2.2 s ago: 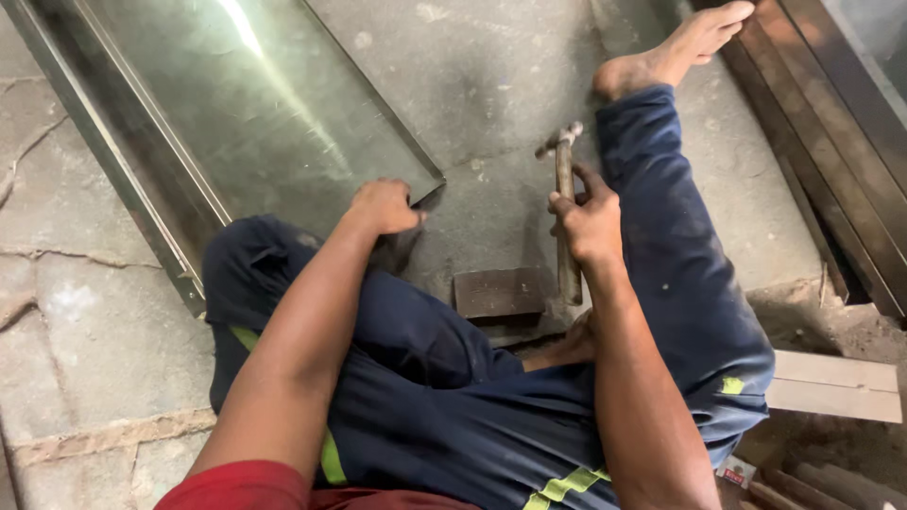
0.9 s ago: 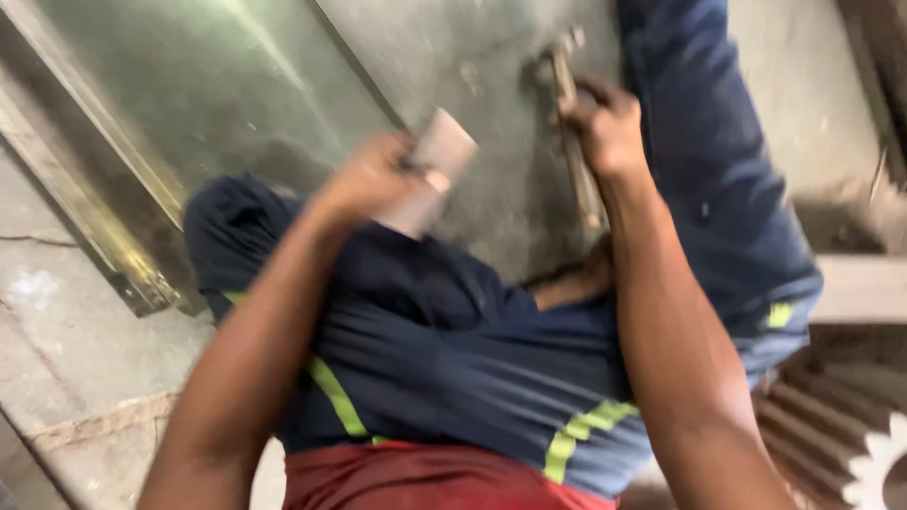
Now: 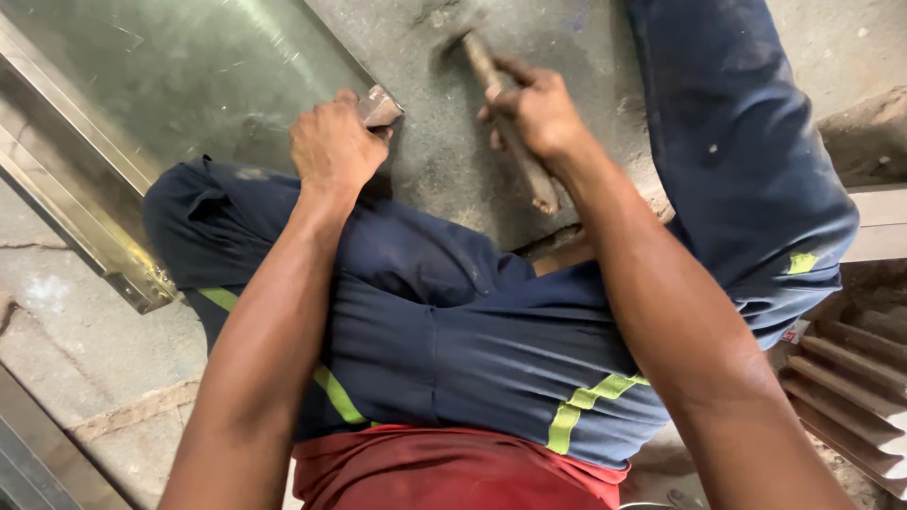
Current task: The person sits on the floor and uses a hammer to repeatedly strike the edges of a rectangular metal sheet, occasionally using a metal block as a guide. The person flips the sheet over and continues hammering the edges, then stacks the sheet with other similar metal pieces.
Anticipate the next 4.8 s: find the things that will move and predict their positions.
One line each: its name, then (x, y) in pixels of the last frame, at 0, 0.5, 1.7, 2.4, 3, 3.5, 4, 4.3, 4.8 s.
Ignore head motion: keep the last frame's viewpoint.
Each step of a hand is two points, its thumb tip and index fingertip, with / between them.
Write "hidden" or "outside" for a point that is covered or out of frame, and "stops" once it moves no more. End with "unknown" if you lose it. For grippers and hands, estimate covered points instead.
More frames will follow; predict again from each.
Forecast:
ball-peen hammer with wooden handle: (503, 116) (487, 141) (465, 150) (508, 74) (379, 145) (382, 156) (371, 117) (320, 90) (283, 16)
dark rectangular metal block: (371, 113) (373, 98) (372, 123) (535, 127) stops
left hand: (383, 131)/(348, 117) (387, 123)/(351, 110) (391, 142)/(351, 128) (470, 114)/(441, 126) (300, 135)/(242, 33) (290, 122)/(214, 27) (296, 128)/(204, 19) (290, 126)/(196, 19) (269, 73)/outside
right hand: (492, 96)/(489, 55) (480, 130)/(464, 93) (459, 134)/(443, 93) (502, 113)/(498, 29) (401, 178)/(353, 124) (417, 186)/(368, 131) (395, 161)/(354, 111) (357, 129)/(306, 64) (314, 66)/(256, 7)

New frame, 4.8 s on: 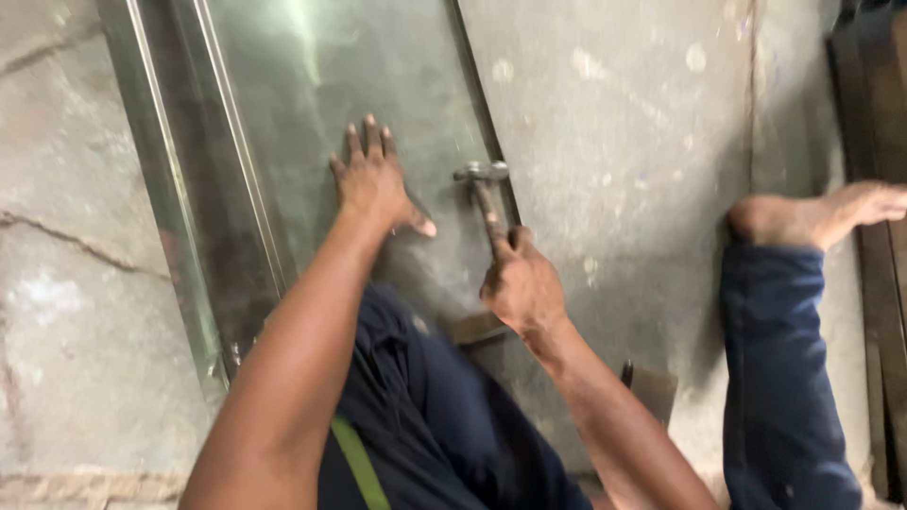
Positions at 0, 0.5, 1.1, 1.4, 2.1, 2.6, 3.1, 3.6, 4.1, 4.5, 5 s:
ball-peen hammer with wooden handle: (496, 229) (479, 194) (696, 493) (693, 473) (667, 493) (657, 467) (655, 451) (627, 179) (564, 148) (590, 138) (635, 98)
rectangular metal sheet with folded edges: (305, 127) (305, 127) (317, 85) (339, 105) (376, 116) (234, 77) (259, 113) (278, 149) (293, 162) stops
left hand: (428, 233)/(380, 125) (430, 237)/(382, 131) (525, 231)/(502, 202) (499, 272)/(479, 246) (506, 271)/(512, 217) (425, 178)/(405, 149) (454, 237)/(461, 196) (444, 131)/(433, 73) (440, 137)/(427, 75) (438, 155)/(435, 94) (435, 172)/(429, 112)
right hand: (492, 272)/(481, 212) (487, 228)/(481, 168) (692, 488)/(711, 441) (691, 467)/(711, 417) (662, 485)/(679, 433) (648, 466)/(663, 416) (643, 449)/(654, 400) (640, 198)/(624, 157) (581, 154)/(547, 137) (611, 141)/(577, 132) (657, 103)/(615, 98)

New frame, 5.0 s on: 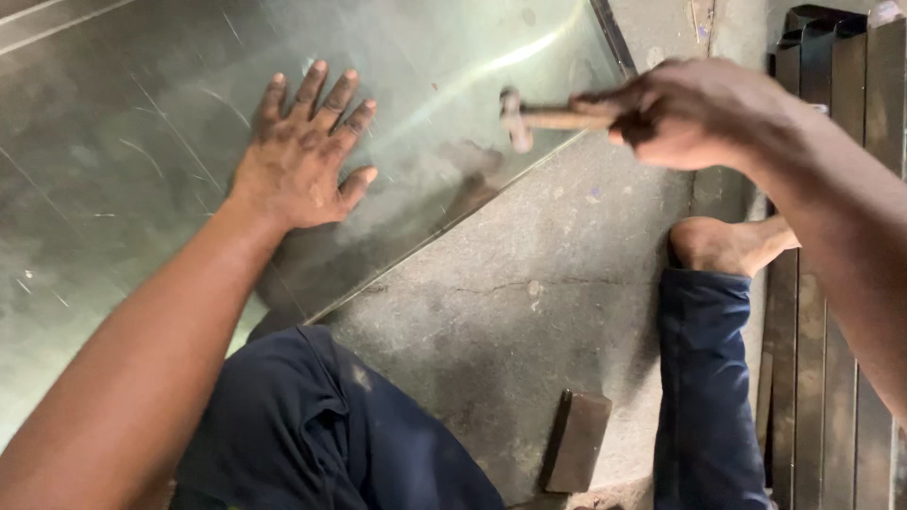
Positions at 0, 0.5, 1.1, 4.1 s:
ball-peen hammer with wooden handle: (602, 119) (605, 144) (678, 416) (647, 288)
rectangular metal sheet with folded edges: (213, 142) (213, 142) (254, 148) (306, 218)
left hand: (369, 171)/(367, 97) (384, 153)/(377, 82) (440, 257)/(438, 245) (480, 204)/(456, 190)
right hand: (625, 131)/(581, 114) (620, 160)/(582, 142) (682, 437)/(672, 385) (656, 306)/(667, 289)

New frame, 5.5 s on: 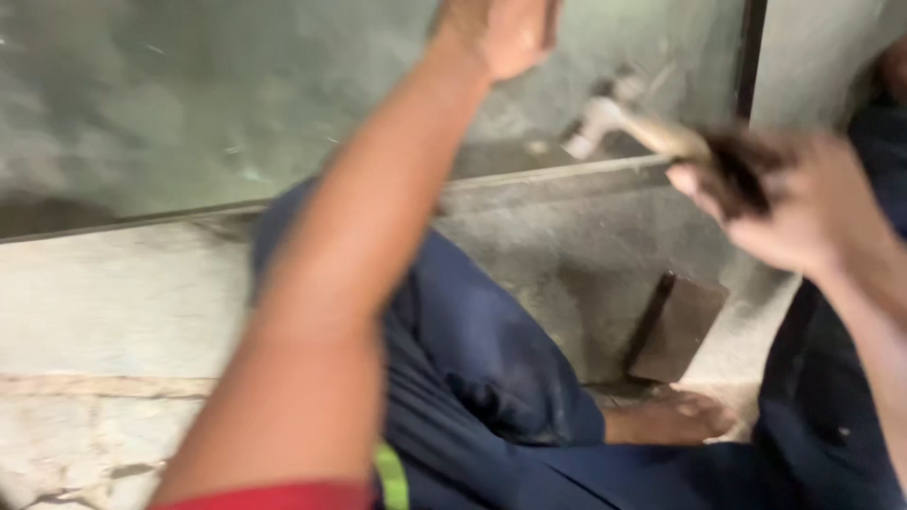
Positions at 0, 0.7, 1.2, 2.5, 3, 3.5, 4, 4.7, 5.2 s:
ball-peen hammer with wooden handle: (687, 147) (749, 305) (743, 208) (716, 69) (724, 85) (731, 156) (717, 221) (715, 291) (706, 319)
rectangular metal sheet with folded edges: hidden (315, 37) outside outside stops
right hand: (691, 193)/(703, 172) (756, 293)/(740, 286) (757, 184)/(767, 151) (726, 54)/(746, 27) (726, 73)/(743, 45) (730, 142)/(742, 109) (719, 212)/(728, 176) (717, 280)/(728, 245) (709, 307)/(719, 271)

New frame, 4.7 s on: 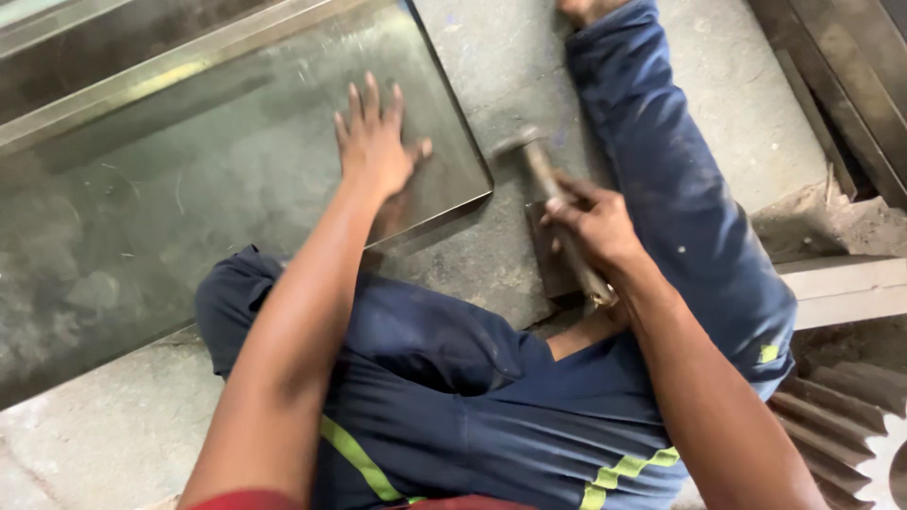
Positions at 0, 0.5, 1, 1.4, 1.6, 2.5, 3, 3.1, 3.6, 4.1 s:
ball-peen hammer with wooden handle: (560, 213) (563, 237) (551, 226) (550, 210) (542, 213) (569, 232) (581, 243) (581, 239) (448, 186) (416, 83)
rectangular metal sheet with folded edges: (191, 156) (191, 156) (191, 156) (191, 156) (191, 156) (151, 181) (143, 217) (144, 223) (139, 232) (180, 175)
left hand: (430, 157)/(391, 85) (434, 205)/(410, 143) (434, 206)/(409, 143) (435, 207)/(411, 144) (436, 206)/(411, 143) (452, 224)/(440, 220) (439, 251)/(437, 237) (437, 264)/(435, 250) (438, 275)/(435, 267) (401, 177)/(352, 93)
right hand: (549, 203)/(551, 175) (551, 226)/(553, 196) (541, 214)/(548, 183) (534, 200)/(542, 168) (535, 201)/(542, 169) (566, 215)/(564, 190) (570, 230)/(569, 203) (571, 226)/(572, 196) (454, 225)/(430, 157) (424, 140)/(419, 69)

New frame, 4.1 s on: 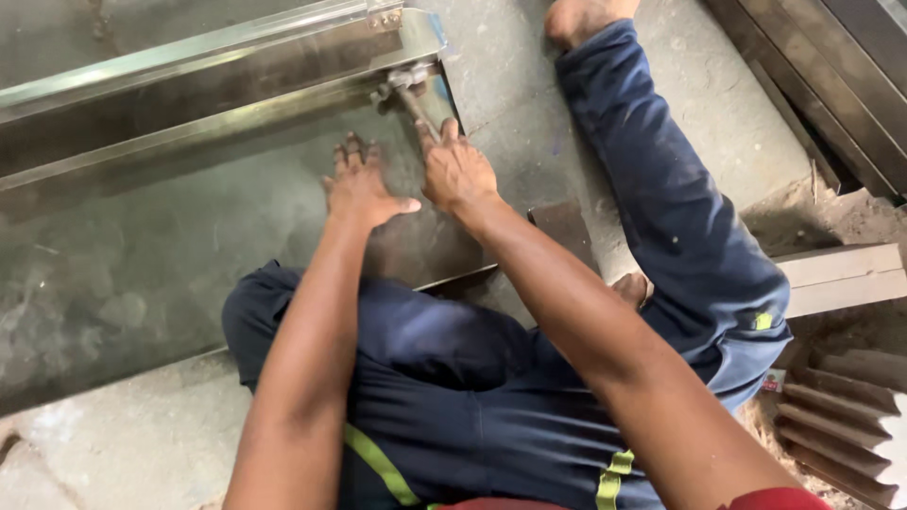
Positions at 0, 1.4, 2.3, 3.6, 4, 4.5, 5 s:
ball-peen hammer with wooden handle: (428, 130) (550, 224) (558, 297) (552, 315) (565, 304) (512, 145) (500, 142)
left hand: (418, 212)/(373, 144) (423, 222)/(373, 141) (422, 217)/(373, 137) (420, 217)/(369, 142) (469, 232)/(441, 221) (448, 226)/(407, 145) (448, 223)/(408, 142)
right hand: (437, 177)/(430, 119) (557, 225)/(542, 204) (566, 302)/(542, 283) (563, 317)/(562, 291) (566, 313)/(566, 278) (516, 155)/(521, 124) (502, 155)/(504, 125)

